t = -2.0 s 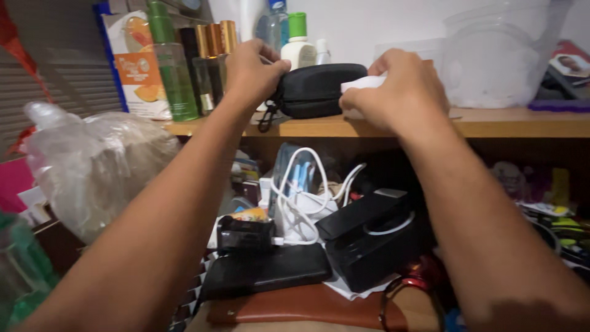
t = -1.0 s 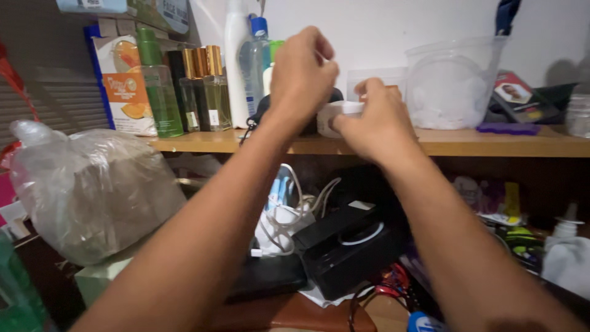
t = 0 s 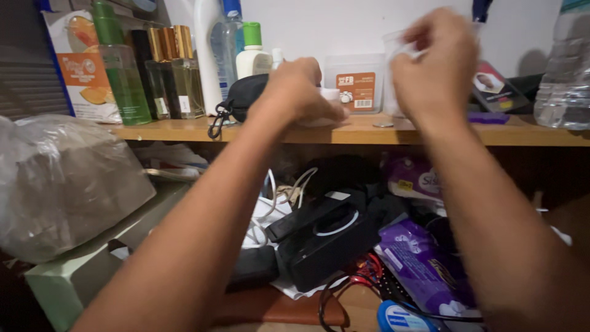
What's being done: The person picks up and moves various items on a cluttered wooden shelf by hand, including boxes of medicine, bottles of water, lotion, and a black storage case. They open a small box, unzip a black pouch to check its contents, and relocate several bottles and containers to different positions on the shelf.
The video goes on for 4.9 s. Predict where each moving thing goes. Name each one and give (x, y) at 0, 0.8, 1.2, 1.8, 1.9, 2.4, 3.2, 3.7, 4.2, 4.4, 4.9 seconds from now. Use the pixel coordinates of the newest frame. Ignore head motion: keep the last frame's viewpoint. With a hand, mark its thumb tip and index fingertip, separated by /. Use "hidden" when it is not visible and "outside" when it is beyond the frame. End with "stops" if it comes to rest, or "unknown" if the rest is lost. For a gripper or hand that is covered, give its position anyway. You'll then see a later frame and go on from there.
translucent plastic box with orange label: (354, 85) (354, 85) (363, 84) (362, 82) (362, 81) (353, 35) (356, 40) (361, 41) (193, 72) (113, 87) (40, 133)
left hand: (345, 115)/(314, 83) (338, 65)/(309, 68) (345, 90)/(341, 56) (356, 95)/(335, 57) (355, 89)/(331, 51) (345, 26)/(314, 8) outside outside unknown
right hand: (409, 61)/(412, 43) (358, 86)/(355, 78) (390, 77)/(376, 69) (384, 87)/(371, 77) (383, 86)/(372, 78) (359, 55)/(390, 36) (346, 81)/(385, 5) (349, 79)/(387, 8) (287, 87)/(285, 73) (211, 134)/(202, 123) (211, 152)/(208, 147)

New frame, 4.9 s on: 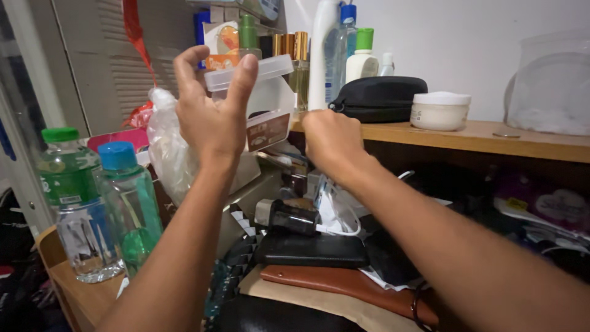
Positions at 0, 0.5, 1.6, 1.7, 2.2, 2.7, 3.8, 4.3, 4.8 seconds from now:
black zippered glasses case: (382, 99) (382, 99) (382, 99) (382, 99) (382, 99) (382, 99) (382, 99) (363, 104) (344, 110)
translucent plastic box with orange label: (254, 103) (258, 108) (270, 89) (272, 90) (273, 90) (276, 93) (314, 95) (356, 99) (401, 96)
left hand: (253, 61)/(206, 52) (247, 68)/(200, 61) (247, 42)/(213, 58) (251, 43)/(214, 58) (246, 45)/(219, 67) (251, 44)/(222, 65) (307, 69)/(301, 70) (334, 58)/(343, 58) (354, 77)/(335, 82)
right hand: (318, 139)/(315, 136) (312, 106)/(302, 99) (285, 134)/(281, 126) (283, 137)/(281, 128) (262, 131)/(290, 148) (266, 135)/(289, 154) (336, 71)/(330, 68) (375, 69)/(376, 41) (420, 69)/(430, 37)

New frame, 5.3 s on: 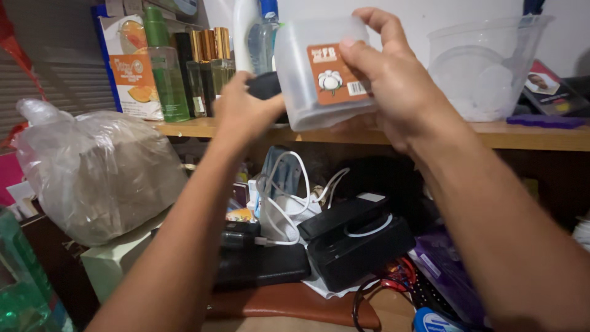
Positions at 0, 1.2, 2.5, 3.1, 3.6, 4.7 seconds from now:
black zippered glasses case: (269, 92) (241, 99) (246, 103) (253, 105) (239, 100) (237, 129)
translucent plastic box with orange label: (327, 74) (316, 15) (332, 85) stops
left hand: (296, 97)/(261, 85) (216, 93)/(195, 89) (219, 100)/(201, 97) (230, 103)/(217, 99) (225, 96)/(213, 96) (217, 109)/(254, 132)
right hand: (347, 43)/(357, 17) (335, 8)/outside (351, 75)/(362, 72) (327, 66)/(329, 41) (276, 94)/(272, 66) (247, 126)/(263, 84)

